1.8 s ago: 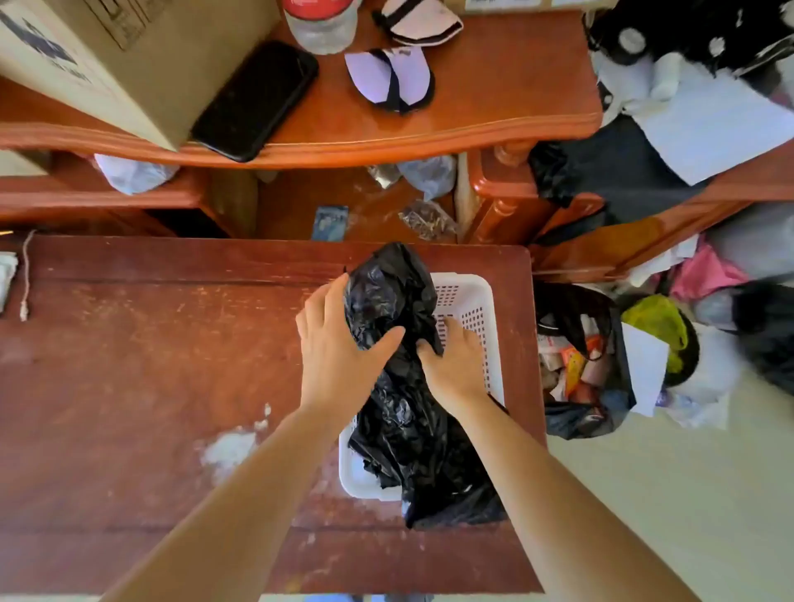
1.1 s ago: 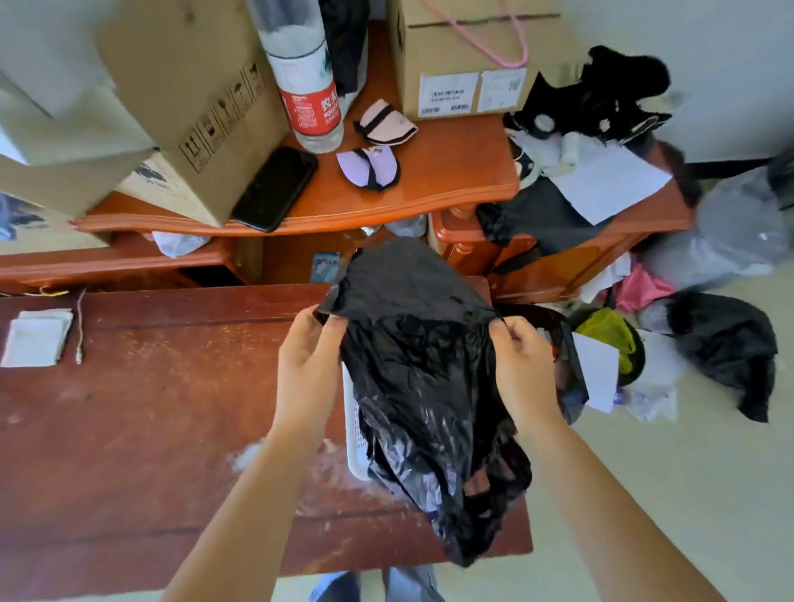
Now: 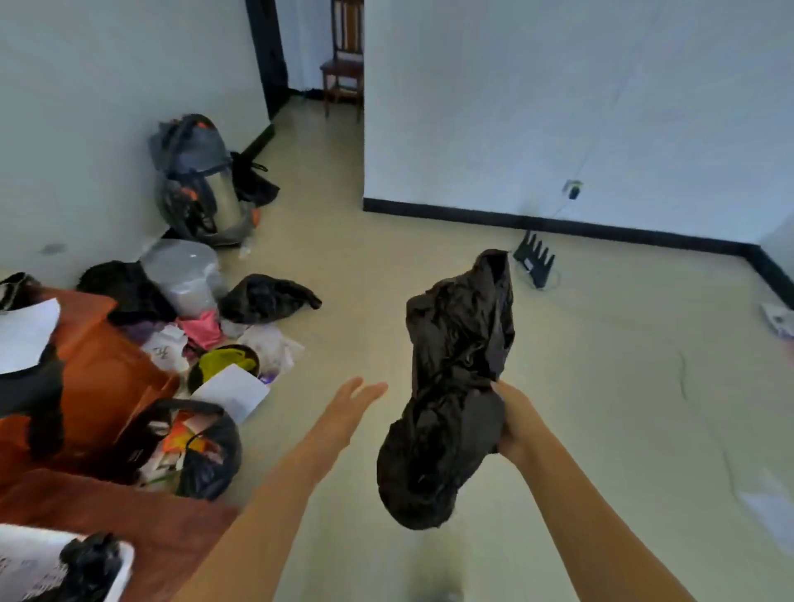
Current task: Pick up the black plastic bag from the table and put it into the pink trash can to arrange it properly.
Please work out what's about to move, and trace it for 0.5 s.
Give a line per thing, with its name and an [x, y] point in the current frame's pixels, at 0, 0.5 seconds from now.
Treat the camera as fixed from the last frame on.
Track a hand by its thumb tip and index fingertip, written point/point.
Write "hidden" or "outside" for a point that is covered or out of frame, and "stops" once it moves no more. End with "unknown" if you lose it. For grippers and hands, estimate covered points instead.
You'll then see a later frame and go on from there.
black plastic bag: [449, 391] [680, 341]
left hand: [387, 383]/[372, 377] [635, 326]/[625, 335]
right hand: [474, 393]/[465, 394] [747, 318]/[705, 331]

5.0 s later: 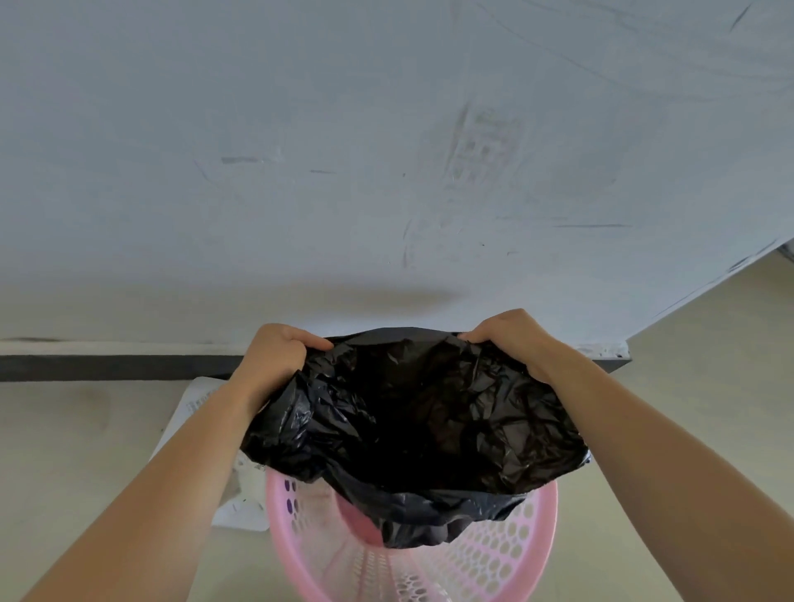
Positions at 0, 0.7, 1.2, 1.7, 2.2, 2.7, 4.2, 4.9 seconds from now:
black plastic bag: [416, 428] [416, 433] [432, 459] [425, 432] [401, 446] [399, 437] [410, 425] [407, 433]
left hand: [282, 359]/[333, 353] [420, 505]/[420, 453] outside/[482, 595] [439, 595]/[450, 583] outside/[361, 598] [265, 486]/[278, 498] [302, 422]/[307, 411] [332, 472]/[282, 443]
right hand: [461, 340]/[468, 350] [550, 485]/[494, 467] [583, 564]/[585, 553] [537, 561]/[520, 547] [495, 477]/[492, 473] [509, 483]/[524, 444] [324, 474]/[320, 418] [509, 438]/[504, 396]

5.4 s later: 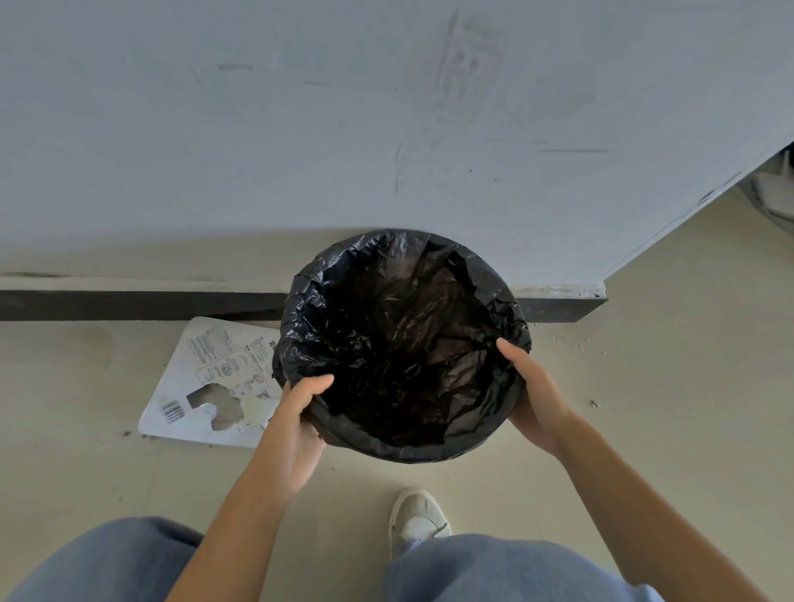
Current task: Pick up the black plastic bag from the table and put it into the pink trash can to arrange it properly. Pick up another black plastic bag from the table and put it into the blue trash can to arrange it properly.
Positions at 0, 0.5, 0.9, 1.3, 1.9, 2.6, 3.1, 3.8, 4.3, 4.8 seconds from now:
black plastic bag: [401, 345] [400, 343] [398, 328] [398, 328] [398, 328] hidden hidden hidden hidden hidden
left hand: [337, 379]/[342, 362] [314, 348]/[287, 347] [323, 421]/[299, 379] unknown
right hand: [492, 345]/[470, 344] [496, 343]/[501, 358] [705, 491]/[685, 456] unknown

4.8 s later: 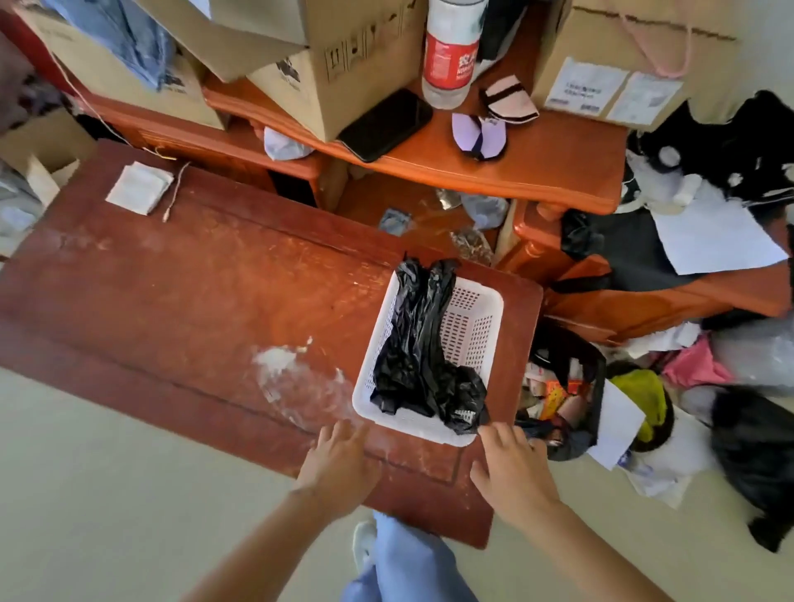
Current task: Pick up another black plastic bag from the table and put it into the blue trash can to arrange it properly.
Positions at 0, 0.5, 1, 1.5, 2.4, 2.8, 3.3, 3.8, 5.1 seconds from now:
black plastic bag: [419, 348] [420, 339] [334, 338] outside outside outside hidden hidden hidden
left hand: [375, 455]/[371, 418] [388, 399]/[391, 391] [245, 409]/[245, 388] outside unknown
right hand: [473, 455]/[478, 428] [468, 394]/[464, 393] [417, 343]/[427, 358] outside unknown

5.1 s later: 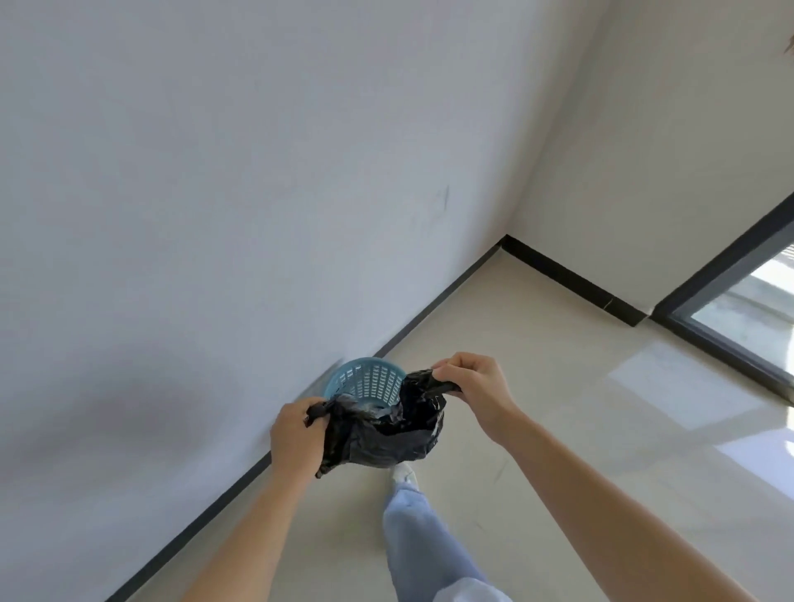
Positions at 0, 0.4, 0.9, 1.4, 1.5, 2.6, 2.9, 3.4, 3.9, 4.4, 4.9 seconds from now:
black plastic bag: [378, 431] [383, 354] [373, 381] [366, 392] [364, 393] [373, 392] [367, 397] [359, 383] [361, 380] [370, 391] [368, 400]
left hand: [324, 412]/[335, 405] [349, 384]/[351, 373] [345, 395]/[346, 388] [326, 398]/[326, 397] [325, 398]/[327, 396] [349, 390]/[360, 385] [333, 389]/[345, 389] [322, 391]/[329, 378] [341, 373]/[341, 367] [383, 436]/[373, 435] [359, 456]/[366, 460]
right hand: [435, 375]/[441, 378] [404, 324]/[409, 325] [395, 355]/[404, 360] [414, 357]/[419, 362] [407, 355]/[409, 348] [385, 360]/[382, 358] [379, 360]/[377, 359] [365, 347]/[363, 347] [374, 357]/[373, 355] [424, 394]/[427, 397] [411, 409]/[416, 412]

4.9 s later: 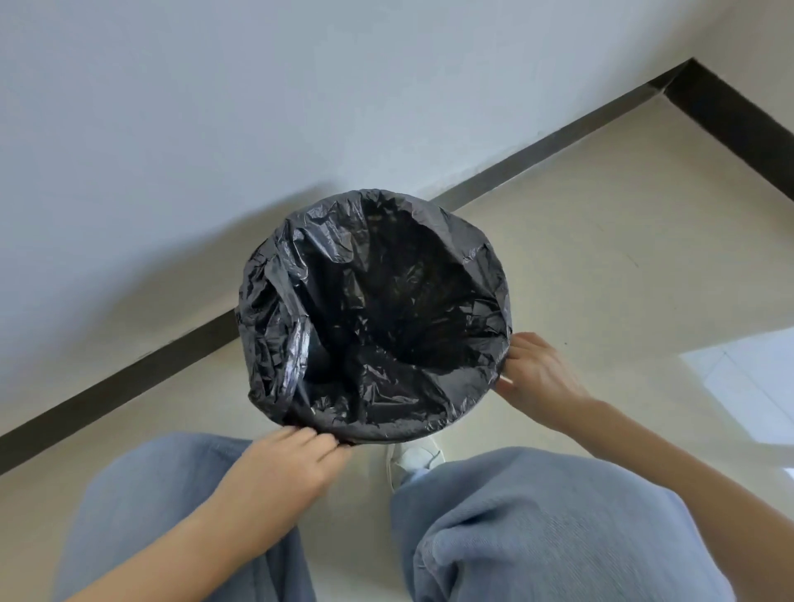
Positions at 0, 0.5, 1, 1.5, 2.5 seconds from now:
left hand: [315, 468]/[334, 473] [263, 332]/[257, 374] [228, 308]/[250, 329] [240, 335]/[240, 342] [288, 309]/[255, 240]
right hand: [479, 367]/[487, 374] [474, 246]/[466, 266] [484, 237]/[479, 255] [479, 246]/[449, 276] [440, 287]/[443, 233]

